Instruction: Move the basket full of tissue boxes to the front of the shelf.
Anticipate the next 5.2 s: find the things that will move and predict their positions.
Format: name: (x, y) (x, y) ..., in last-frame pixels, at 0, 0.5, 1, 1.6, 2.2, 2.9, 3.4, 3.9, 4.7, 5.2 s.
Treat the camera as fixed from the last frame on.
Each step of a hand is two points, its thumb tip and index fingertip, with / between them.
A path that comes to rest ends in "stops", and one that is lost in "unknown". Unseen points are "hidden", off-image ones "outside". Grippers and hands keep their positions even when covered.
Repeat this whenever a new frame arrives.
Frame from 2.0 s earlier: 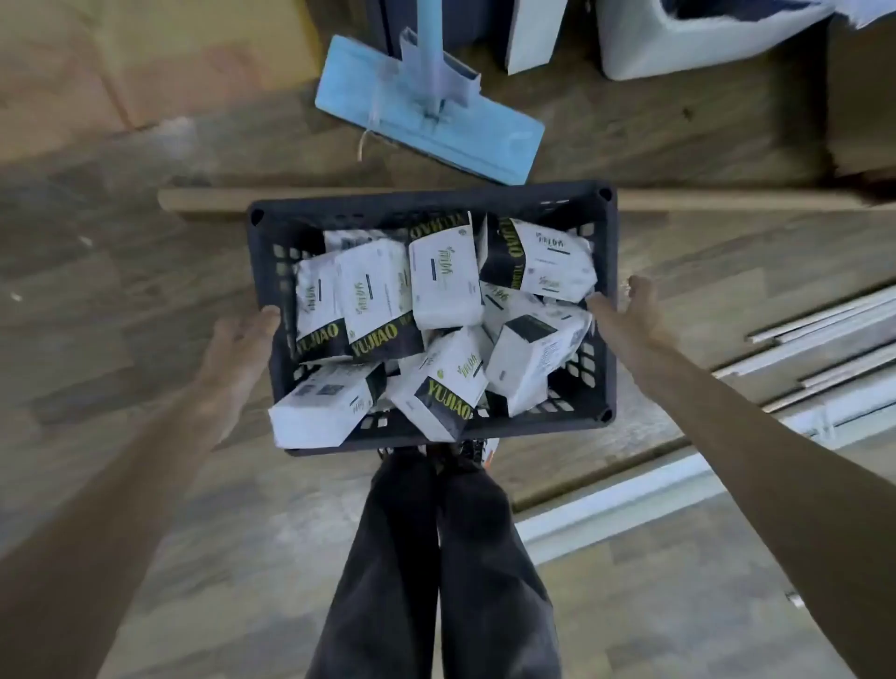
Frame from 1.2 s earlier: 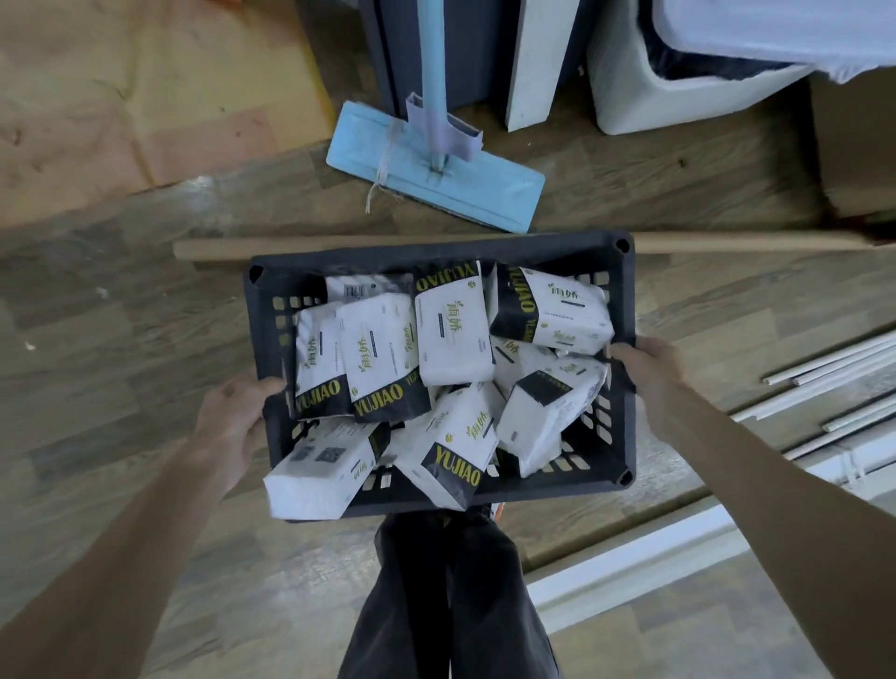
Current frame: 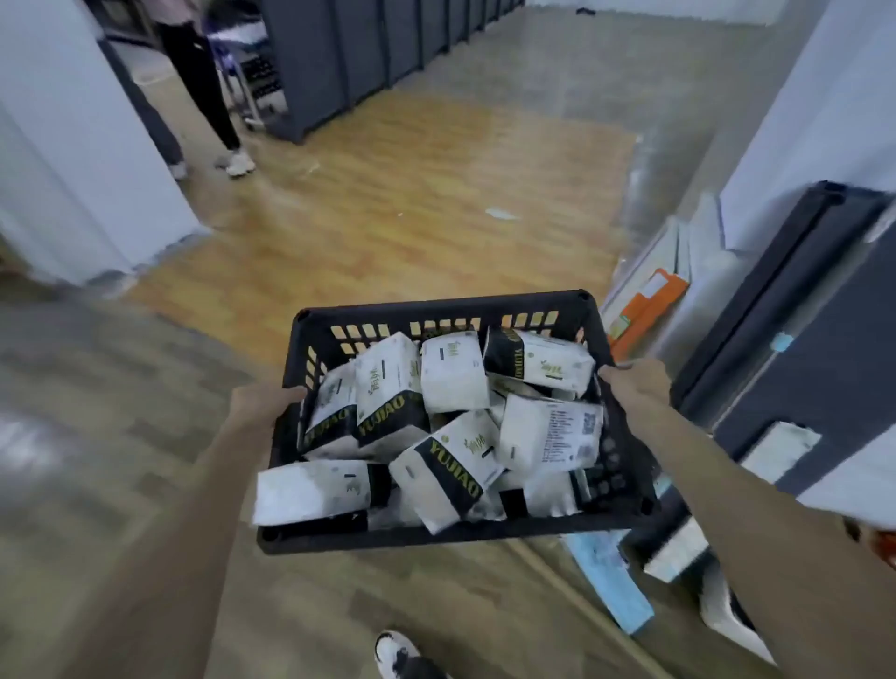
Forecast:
black plastic basket: (454, 423) (121, 416) outside outside outside outside outside outside outside outside
left hand: (307, 391)/(291, 405) outside outside outside outside outside outside outside outside outside
right hand: (600, 369)/(609, 388) (235, 287)/(245, 291) outside outside outside outside outside outside outside outside

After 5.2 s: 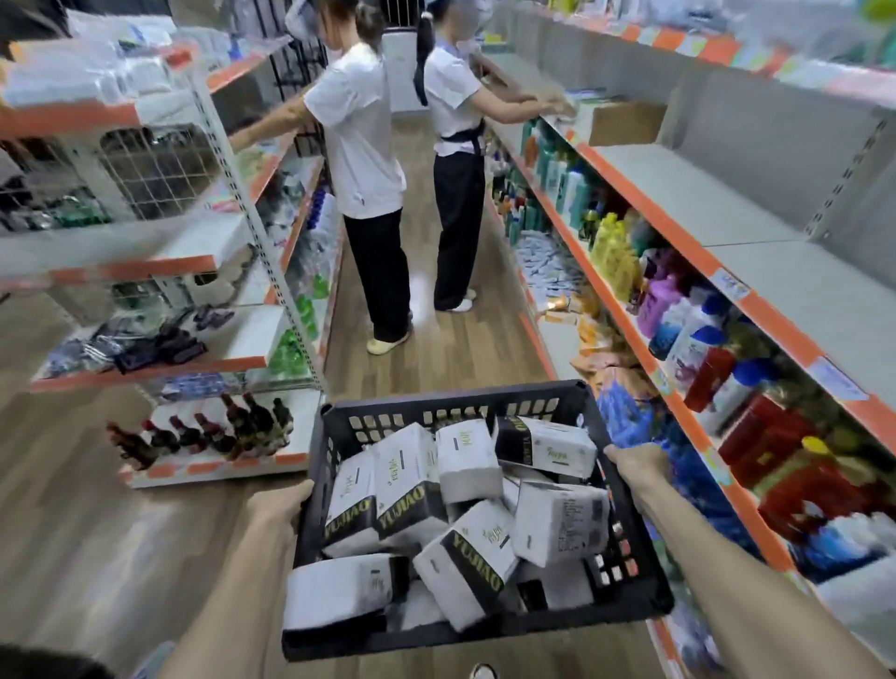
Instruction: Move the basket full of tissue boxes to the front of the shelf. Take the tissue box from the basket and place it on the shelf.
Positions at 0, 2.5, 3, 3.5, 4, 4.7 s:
black plastic basket: (472, 515) (529, 311) (538, 349) (548, 328) stops
white and black tissue pack: (469, 563) (469, 563) (469, 563) (469, 563) (469, 563) (520, 368)
right hand: (604, 452)/(616, 466) (538, 382)/(535, 386) (550, 414)/(552, 414) (537, 397)/(551, 398) (528, 394)/(547, 387) (529, 390)/(527, 409)

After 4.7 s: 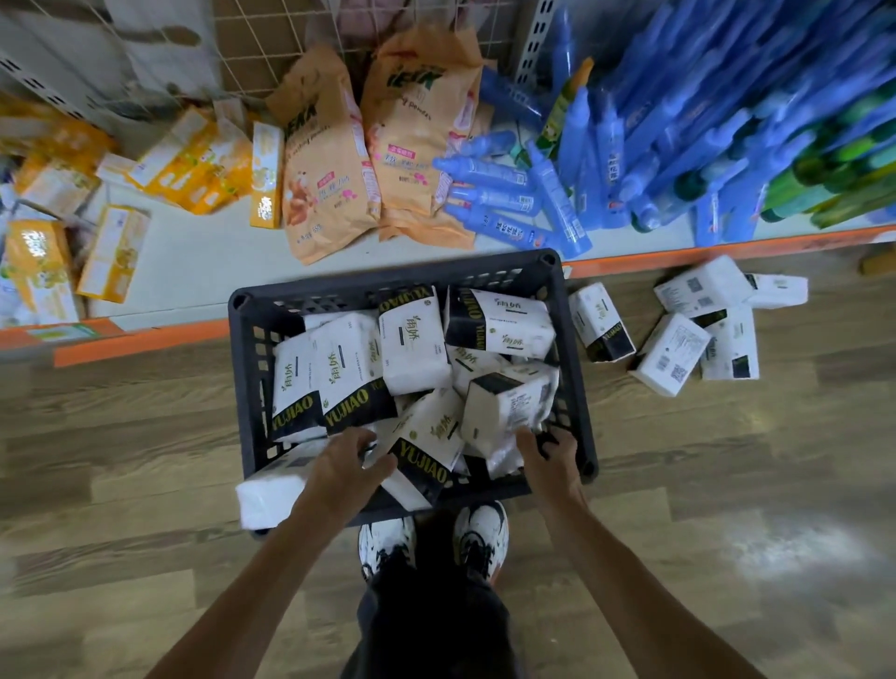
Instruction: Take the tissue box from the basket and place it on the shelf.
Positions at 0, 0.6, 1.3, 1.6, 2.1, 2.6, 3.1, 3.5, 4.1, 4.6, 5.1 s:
left hand: (396, 457)/(377, 441) (401, 457)/(382, 453) (393, 453)/(381, 470) (376, 456)/(375, 466) unknown
right hand: (517, 425)/(554, 427) (481, 395)/(507, 344) (528, 419)/(491, 382) (542, 434)/(501, 385) unknown

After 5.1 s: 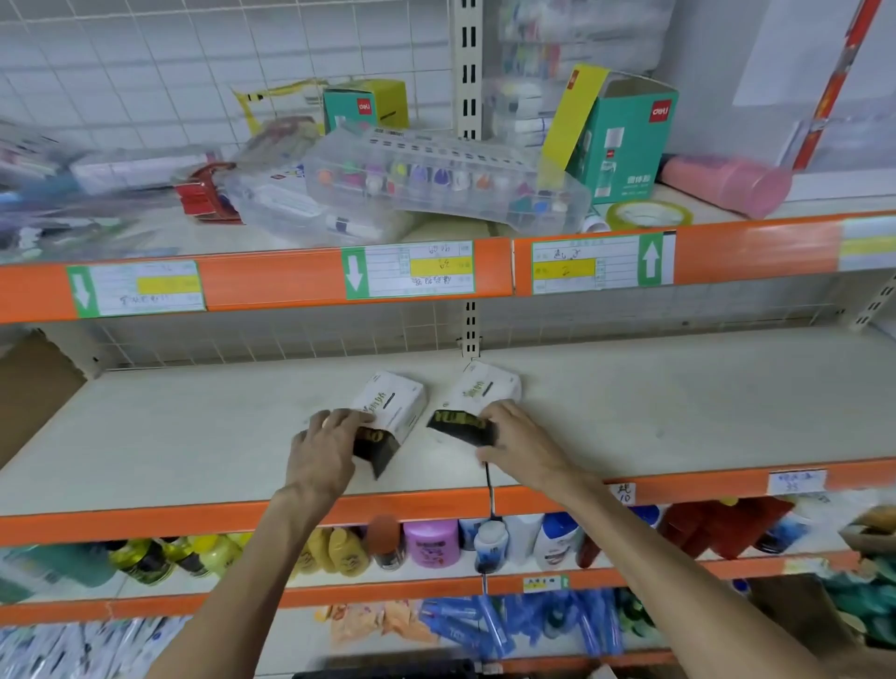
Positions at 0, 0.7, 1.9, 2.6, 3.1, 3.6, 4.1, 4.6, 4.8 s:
white and black tissue pack: (384, 419) (333, 416) (338, 371) (333, 364) stops
white and black tissue pack: (476, 405) (448, 407) (411, 364) (417, 360) stops
left hand: (335, 446)/(368, 408) (290, 446)/(306, 416) (331, 386)/(326, 346) (233, 528)/(239, 477) outside outside outside outside outside
right hand: (477, 450)/(479, 420) (460, 416)/(469, 386) (453, 384)/(427, 335) (344, 551)/(368, 500) outside outside outside outside outside

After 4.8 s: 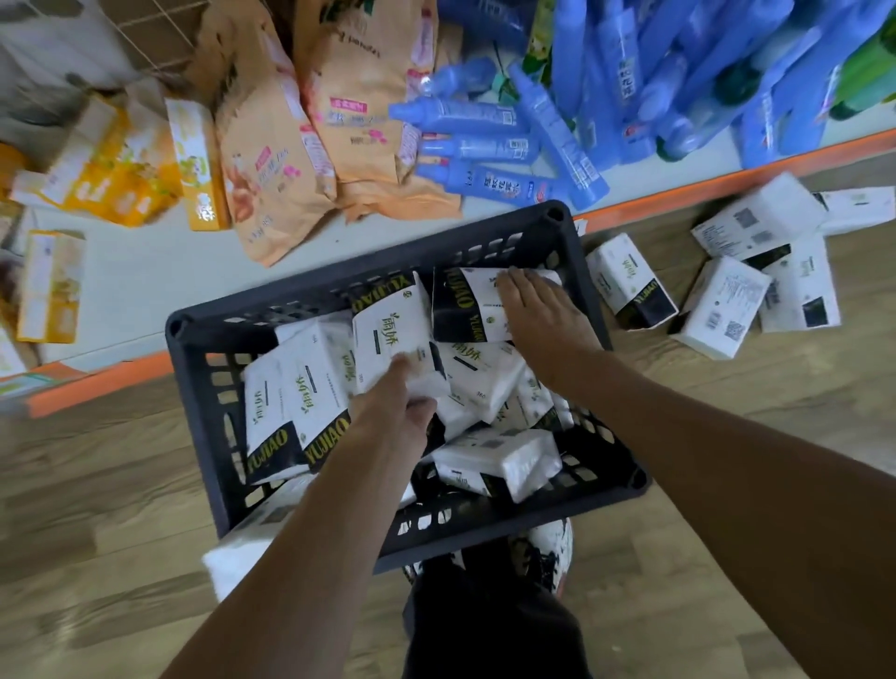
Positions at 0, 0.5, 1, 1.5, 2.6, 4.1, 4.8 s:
white and black tissue pack: (490, 304) (501, 325) (507, 330) hidden hidden hidden hidden
left hand: (414, 353)/(411, 377) (458, 388)/(392, 319) (430, 380)/(396, 311) unknown
right hand: (535, 328)/(507, 263) (560, 389)/(532, 314) (563, 370)/(542, 311) unknown

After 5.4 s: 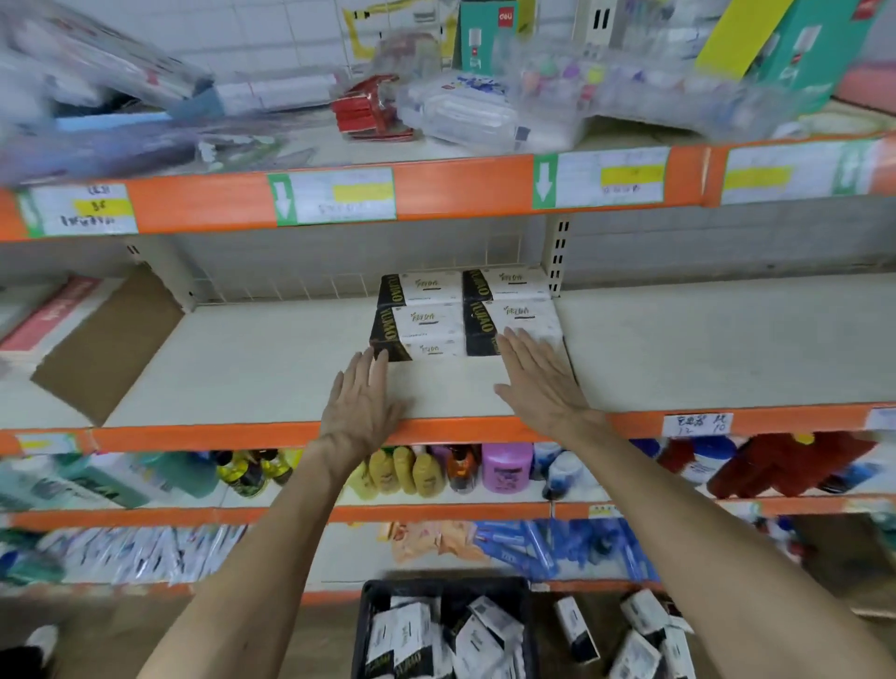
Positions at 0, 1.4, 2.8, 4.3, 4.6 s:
white and black tissue pack: (412, 638) (412, 638) (432, 630) (250, 449) (288, 360)
white and black tissue pack: (476, 647) (476, 647) (477, 646) (565, 385) (534, 344)
left hand: (401, 393)/(379, 346) (408, 648)/(394, 621) (416, 661)/(416, 615) (293, 428)/(337, 365) (328, 375)/(358, 325)
right hand: (498, 379)/(505, 329) (480, 625)/(495, 589) (479, 659)/(486, 629) (623, 432)/(569, 352) (578, 379)/(538, 312)

